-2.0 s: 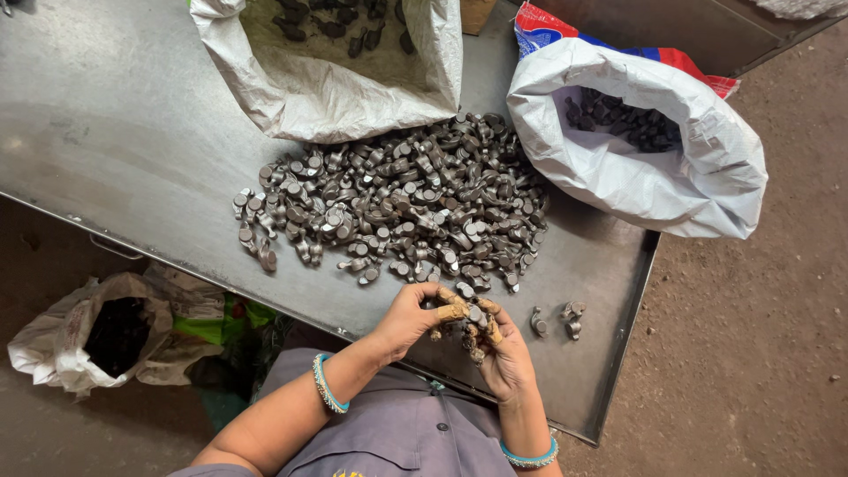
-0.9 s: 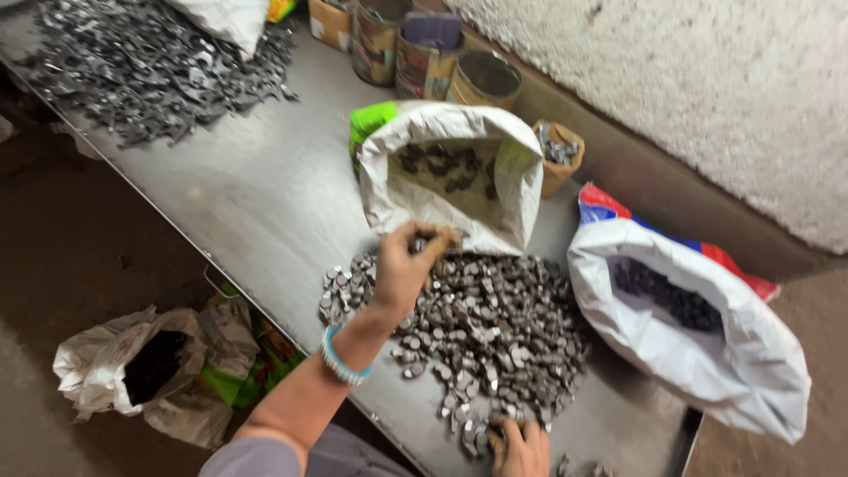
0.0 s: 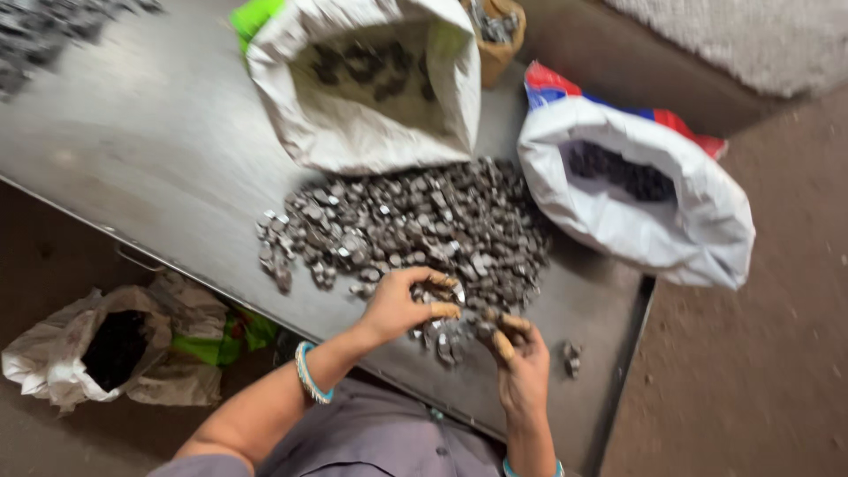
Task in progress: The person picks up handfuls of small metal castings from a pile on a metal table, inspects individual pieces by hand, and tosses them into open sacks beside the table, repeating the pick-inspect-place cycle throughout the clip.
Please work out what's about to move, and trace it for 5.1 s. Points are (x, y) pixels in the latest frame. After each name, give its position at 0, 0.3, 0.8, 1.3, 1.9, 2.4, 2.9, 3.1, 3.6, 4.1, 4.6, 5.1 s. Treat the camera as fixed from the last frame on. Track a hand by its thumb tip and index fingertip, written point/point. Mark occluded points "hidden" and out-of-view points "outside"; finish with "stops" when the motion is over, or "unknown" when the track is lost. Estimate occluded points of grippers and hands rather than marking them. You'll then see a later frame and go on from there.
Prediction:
handful of small metal castings: (464, 315) (456, 336) (454, 339) (454, 343) (454, 344) (458, 351) (415, 330) (404, 319) (450, 323) (470, 341) (472, 346) (467, 340)
left hand: (459, 311)/(453, 282) (458, 353)/(441, 328) (448, 346)/(443, 330) (449, 343)/(448, 328) (452, 347)/(447, 337) (454, 340)/(452, 342) (415, 294)/(427, 304) (397, 276)/(422, 296) (444, 287)/(463, 282) (467, 336)/(467, 327) (470, 322)/(482, 336) (474, 341)/(466, 336)
right hand: (499, 331)/(504, 317) (482, 340)/(488, 326) (477, 353)/(488, 326) (474, 358)/(488, 330) (481, 351)/(481, 326) (482, 346)/(475, 335) (460, 368)/(461, 333) (460, 367)/(461, 342) (461, 341)/(467, 319) (495, 341)/(502, 329) (505, 329)/(496, 322) (498, 342)/(502, 329)

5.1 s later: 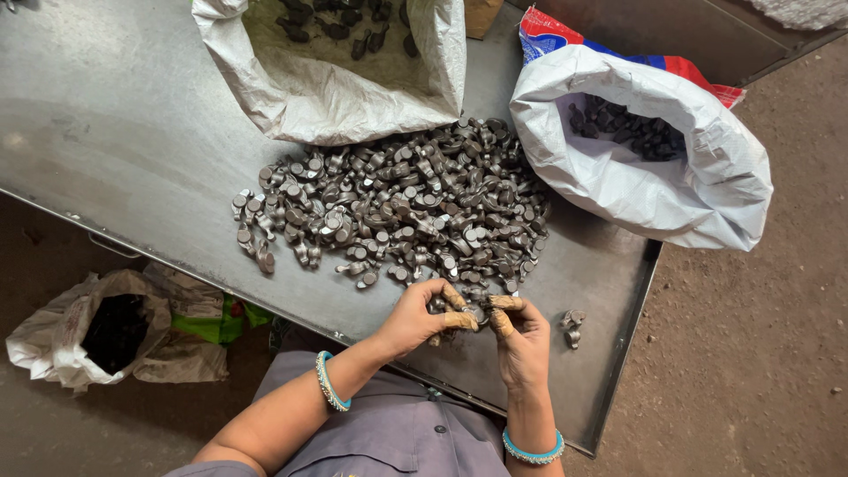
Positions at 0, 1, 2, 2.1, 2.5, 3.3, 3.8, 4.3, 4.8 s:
handful of small metal castings: (464, 314) (418, 303) (441, 319) (441, 320) (412, 307) (405, 306) (408, 307) (438, 310) (445, 320)
left hand: (471, 315)/(463, 310) (444, 308)/(434, 291) (450, 334)/(442, 309) (452, 330)/(443, 307) (433, 320)/(422, 292) (419, 317)/(408, 280) (419, 319)/(409, 279) (448, 332)/(451, 293) (464, 323)/(469, 306)
right hand: (496, 314)/(500, 301) (568, 303)/(581, 297) (518, 313)/(510, 310) (516, 314)/(511, 310) (557, 311)/(558, 300) (479, 312)/(497, 291) (529, 315)/(555, 302) (499, 319)/(505, 313) (502, 315)/(501, 313)

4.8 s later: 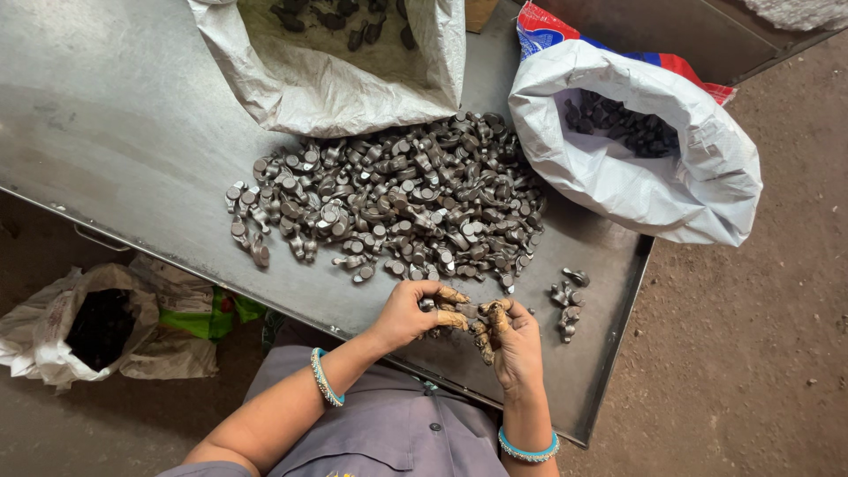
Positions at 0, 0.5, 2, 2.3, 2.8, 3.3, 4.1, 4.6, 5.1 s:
handful of small metal castings: (440, 314) (441, 312) (427, 319) (429, 320) (425, 313) (397, 283) (449, 312) (454, 320) (462, 331)
small curved metal casting: (476, 315) (467, 312) (463, 315) (459, 312) (494, 327) hidden hidden hidden hidden
left hand: (459, 317)/(464, 300) (457, 317)/(461, 297) (450, 329)/(445, 320) (450, 322)/(448, 326) (448, 313)/(441, 316) (410, 294)/(405, 264) (458, 331)/(448, 313) (455, 320)/(450, 323) (458, 315)/(467, 330)
right hand: (496, 309)/(495, 307) (489, 315)/(495, 310) (482, 322)/(492, 305) (483, 321)/(479, 309) (496, 318)/(495, 314) (441, 314)/(449, 291) (481, 328)/(490, 296) (484, 325)/(484, 302) (491, 318)/(479, 307)

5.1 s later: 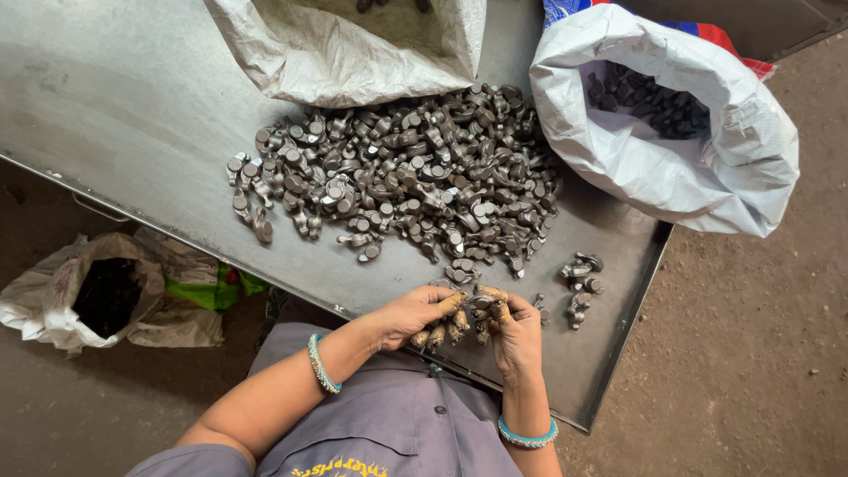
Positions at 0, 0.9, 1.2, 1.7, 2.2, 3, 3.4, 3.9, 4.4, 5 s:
handful of small metal castings: (468, 313) (417, 260) (442, 275) (455, 282) (434, 286) (427, 282) (429, 283) (432, 287) (421, 281) (425, 296)
left hand: (464, 297)/(473, 312) (429, 264)/(421, 235) (440, 275)/(438, 246) (440, 269)/(443, 257) (430, 247)/(450, 262) (434, 264)/(443, 249) (436, 268)/(447, 251) (441, 268)/(451, 263) (426, 249)/(440, 248) (436, 268)/(453, 269)
right hand: (497, 300)/(486, 289) (459, 257)/(471, 242) (482, 278)/(492, 258) (497, 292)/(497, 270) (467, 282)/(464, 265) (483, 304)/(500, 285) (519, 299)/(509, 280) (504, 298)/(499, 281) (456, 305)/(474, 279) (507, 297)/(493, 281)

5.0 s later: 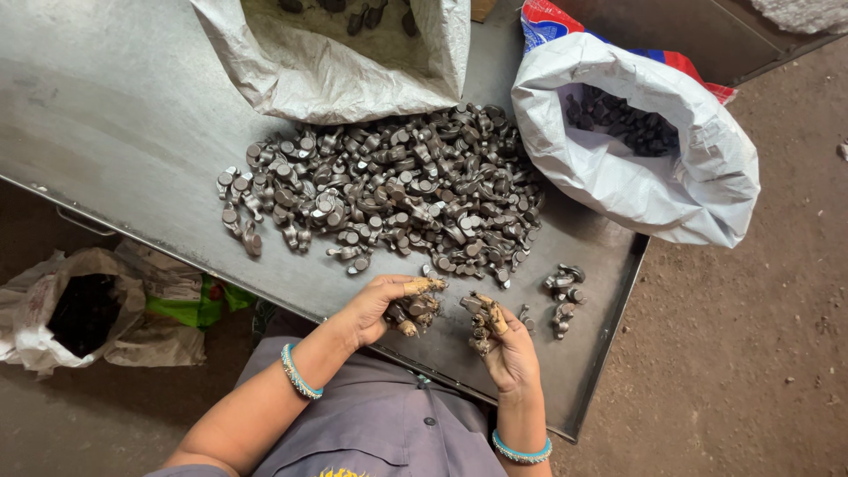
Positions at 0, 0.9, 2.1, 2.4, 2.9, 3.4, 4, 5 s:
handful of small metal castings: (413, 309) (390, 287) (385, 275) (392, 287) (394, 289) (405, 299) (392, 179) hidden
handful of small metal castings: hidden hidden hidden hidden hidden hidden (487, 259) (452, 301)
left hand: (424, 280)/(441, 282) (395, 246)/(406, 258) (378, 230)/(407, 247) (386, 242)/(417, 261) (389, 245)/(408, 265) (405, 259)/(432, 276) (367, 143)/(384, 143) (446, 285)/(443, 282)
right hand: (493, 309)/(480, 294) (449, 289)/(457, 273) (429, 317)/(432, 288) (452, 315)/(461, 281) (477, 315)/(480, 290) (483, 320)/(481, 299) (472, 258)/(484, 241) (477, 296)/(472, 279)

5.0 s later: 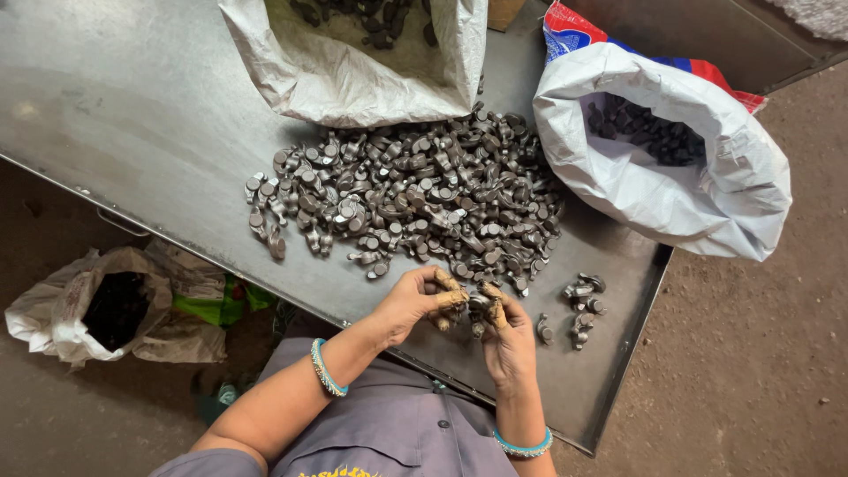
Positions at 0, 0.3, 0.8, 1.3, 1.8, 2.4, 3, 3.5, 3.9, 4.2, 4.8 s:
handful of small metal castings: (469, 307) (471, 313) (465, 320) (433, 299) (440, 303) (470, 316) (470, 320) (469, 327) stops
left hand: (464, 291)/(461, 288) (464, 290)/(466, 282) (464, 287)/(468, 286) (441, 268)/(446, 278) (445, 276)/(445, 290) (477, 323)/(470, 308) (476, 315)/(470, 315) (471, 300)/(485, 320) (466, 299)/(480, 316) (471, 301)/(483, 316) (473, 303)/(486, 316)
right hand: (494, 304)/(490, 286) (494, 295)/(483, 288) (489, 299)/(484, 306) (463, 253)/(478, 229) (500, 316)/(521, 289) (484, 326)/(500, 302) (499, 318)/(495, 303) (502, 314)/(495, 311) (495, 323)/(491, 319) stops

